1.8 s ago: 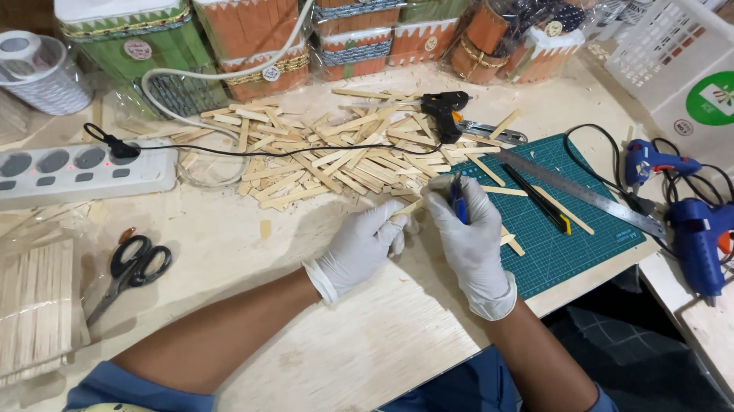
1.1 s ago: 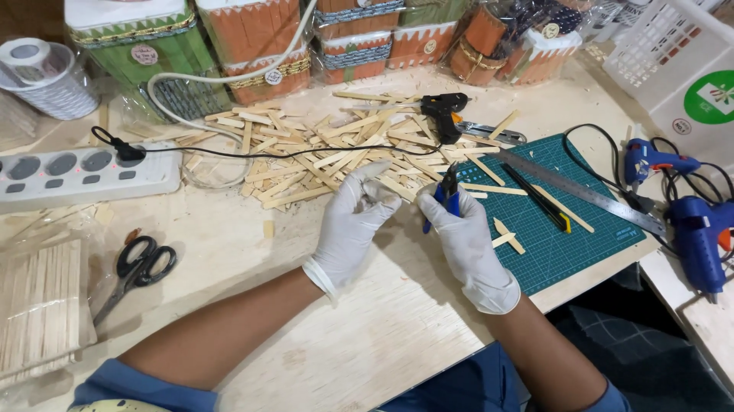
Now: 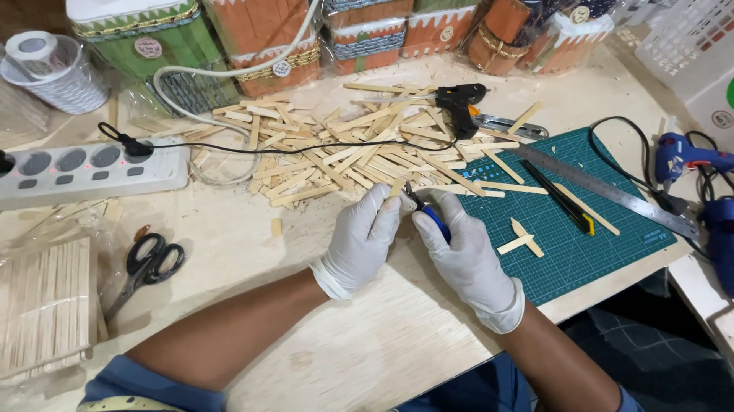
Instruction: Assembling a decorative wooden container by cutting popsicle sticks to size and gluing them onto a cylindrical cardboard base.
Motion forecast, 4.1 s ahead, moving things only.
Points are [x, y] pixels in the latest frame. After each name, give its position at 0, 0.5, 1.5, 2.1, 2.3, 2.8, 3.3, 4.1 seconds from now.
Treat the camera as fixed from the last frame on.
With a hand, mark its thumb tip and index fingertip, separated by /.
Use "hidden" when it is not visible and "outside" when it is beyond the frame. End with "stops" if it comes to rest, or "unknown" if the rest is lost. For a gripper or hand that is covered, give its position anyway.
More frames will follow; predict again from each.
blue-handled cutting pliers: [427, 212] [425, 213] [429, 218] [431, 221] [430, 221] [432, 226] [425, 214] [424, 211]
short pointed popsicle stick piece: [395, 192] [397, 192] [400, 195] [406, 202] [406, 202] [406, 205] [402, 200] [398, 196]
left hand: [393, 199]/[401, 202] [394, 198]/[401, 212] [396, 204]/[402, 203] [402, 210]/[407, 203] [402, 212]/[407, 207] [408, 215]/[411, 227] [402, 207]/[403, 233] [400, 202]/[403, 227]
right hand: [415, 213]/[418, 207] [416, 219]/[426, 222] [415, 215]/[421, 203] [417, 218]/[420, 225] [418, 218]/[423, 228] [418, 217]/[427, 229] [416, 213]/[418, 212] [419, 217]/[429, 211]

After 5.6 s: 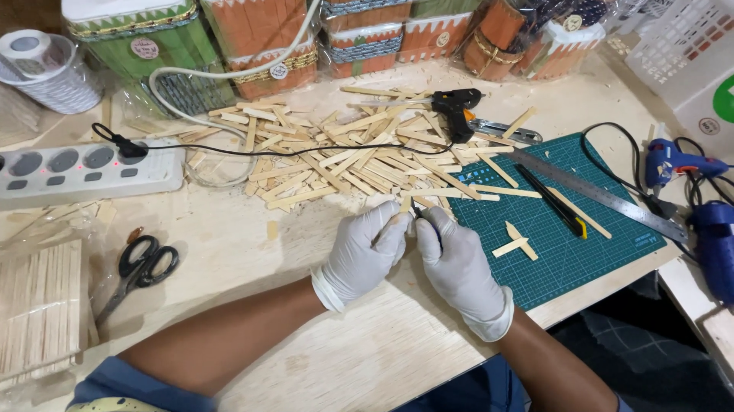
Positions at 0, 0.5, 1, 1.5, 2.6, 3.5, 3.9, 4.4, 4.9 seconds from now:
blue-handled cutting pliers: [423, 220] [449, 207] [443, 205] [424, 221] [427, 225] [423, 226] [422, 220] [426, 224] [429, 230]
short pointed popsicle stick piece: [405, 206] [413, 219] [411, 206] [396, 199] [398, 206] [397, 206] [397, 203] [399, 208] [403, 211]
left hand: [403, 210]/[401, 240] [412, 222]/[410, 235] [415, 206]/[416, 222] [402, 202]/[403, 218] [401, 210]/[404, 220] [400, 209]/[402, 221] [400, 209]/[402, 220] [402, 213]/[402, 228] [403, 216]/[403, 230]
right hand: [421, 223]/[423, 230] [415, 213]/[419, 206] [424, 211]/[429, 199] [412, 221]/[422, 221] [413, 220]/[414, 220] [413, 220]/[409, 220] [417, 222]/[411, 216] [412, 224]/[416, 218] [418, 224]/[420, 233]

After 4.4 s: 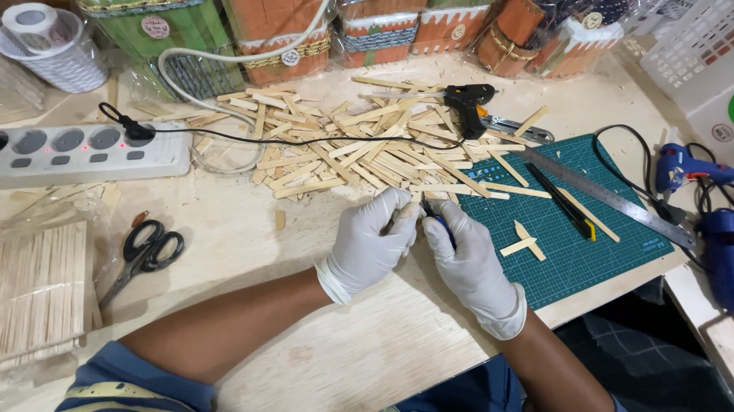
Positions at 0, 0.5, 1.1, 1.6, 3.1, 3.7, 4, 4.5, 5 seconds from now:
blue-handled cutting pliers: [436, 220] [438, 225] [448, 212] [573, 258] [438, 180] [505, 160] [479, 168] [489, 167] [491, 168]
short pointed popsicle stick piece: [413, 201] [416, 205] [413, 199] [546, 230] [544, 245] stops
long popsicle stick: hidden hidden hidden hidden hidden [455, 173] [445, 174] [441, 193] [445, 179]
left hand: [413, 207]/[413, 222] [415, 210]/[413, 224] [417, 203]/[417, 195] [401, 182]/[408, 162] [381, 190]/[385, 161] [415, 207]/[420, 175] [418, 206]/[421, 201] [419, 206]/[426, 205] [413, 196]/[418, 193]
right hand: [423, 219]/[425, 213] [427, 219]/[429, 228] [413, 219]/[422, 206] [527, 253]/[538, 239] [451, 195]/[442, 174] [461, 170]/[470, 161] [437, 178]/[446, 179] [449, 175]/[458, 179] [447, 175]/[461, 180]

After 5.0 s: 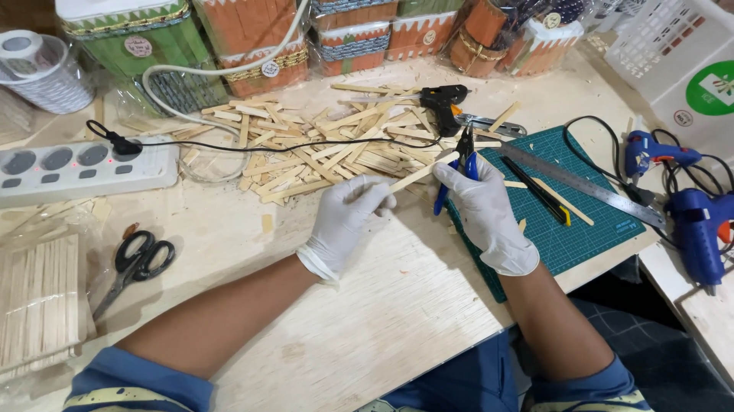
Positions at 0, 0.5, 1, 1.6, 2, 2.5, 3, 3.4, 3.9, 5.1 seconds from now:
blue-handled cutting pliers: [463, 159] [425, 177] [417, 183] [421, 178] [418, 185] [414, 187] [419, 183] [417, 184] [409, 190] [413, 195]
long popsicle stick: [422, 173] [400, 149] [396, 144] [395, 141] [402, 153] [402, 156] [400, 155] [399, 156] [392, 162] [394, 165]
left hand: [394, 190]/[399, 187] [373, 170]/[377, 167] [368, 167]/[373, 164] [365, 166]/[369, 163] [368, 169]/[372, 165] [371, 171]/[374, 165] [338, 149]/[367, 147] [378, 164]/[380, 159] [399, 171]/[389, 178] [404, 171]/[393, 183]
right hand: [424, 168]/[437, 172] [424, 182]/[428, 178] [417, 188]/[421, 188] [412, 193]/[416, 198] [410, 199]/[414, 201] [407, 202]/[417, 185] [416, 198]/[415, 183] [410, 198]/[409, 186] [403, 202]/[405, 183] [401, 197]/[403, 199]

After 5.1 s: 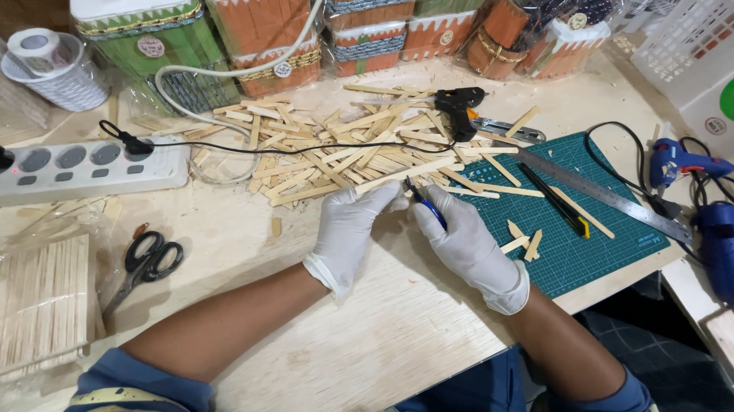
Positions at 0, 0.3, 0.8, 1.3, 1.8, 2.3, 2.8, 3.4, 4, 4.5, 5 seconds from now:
blue-handled cutting pliers: [424, 203] [426, 205] [428, 207] [425, 208] [456, 177] [487, 171] [447, 183] [423, 207] stops
long popsicle stick: [406, 174] [407, 175] [408, 180] [405, 180] [404, 175] [418, 195] [393, 146] [404, 174] [410, 176] [414, 179] [402, 178]
left hand: [416, 181]/[404, 192] [417, 183]/[404, 196] [415, 187]/[402, 203] [413, 186]/[403, 197] [403, 182]/[399, 177] [376, 166]/[406, 171] [384, 171]/[386, 165] [395, 185]/[395, 179] [395, 188]/[397, 179] [396, 193]/[398, 186] [386, 190]/[390, 186]
right hand: [411, 205]/[413, 206] [412, 208]/[419, 215] [414, 207]/[423, 216] [408, 206]/[414, 210] [443, 181]/[430, 176] [458, 173]/[459, 168] [448, 180]/[458, 180] [409, 212]/[427, 212] [413, 214]/[428, 209] [403, 212]/[410, 192] [402, 213]/[410, 191]

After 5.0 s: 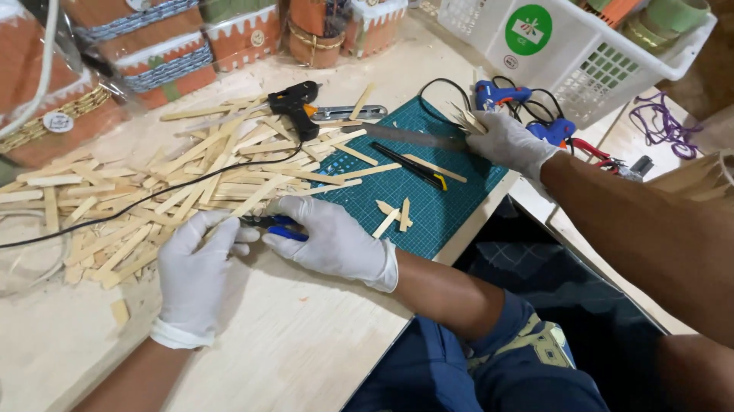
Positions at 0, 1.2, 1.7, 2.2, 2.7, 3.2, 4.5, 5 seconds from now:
blue-handled cutting pliers: [279, 227] [285, 223] [286, 221] [286, 221] [290, 220] [295, 221] [310, 170] [325, 209]
long popsicle stick: [250, 201] [251, 199] [252, 201] [253, 201] [258, 198] [258, 202] [291, 208] [269, 214]
left hand: [238, 220]/[240, 213] [235, 221]/[236, 215] [238, 222]/[236, 213] [237, 222]/[235, 211] [238, 222]/[238, 213] [242, 227]/[243, 219] [278, 235]/[275, 221] [259, 226]/[256, 221]
right hand: [260, 238]/[263, 212] [264, 231]/[264, 210] [268, 228]/[267, 209] [268, 228]/[266, 209] [275, 230]/[284, 223] [282, 226]/[296, 229] [284, 194]/[289, 187] [286, 206]/[292, 202]

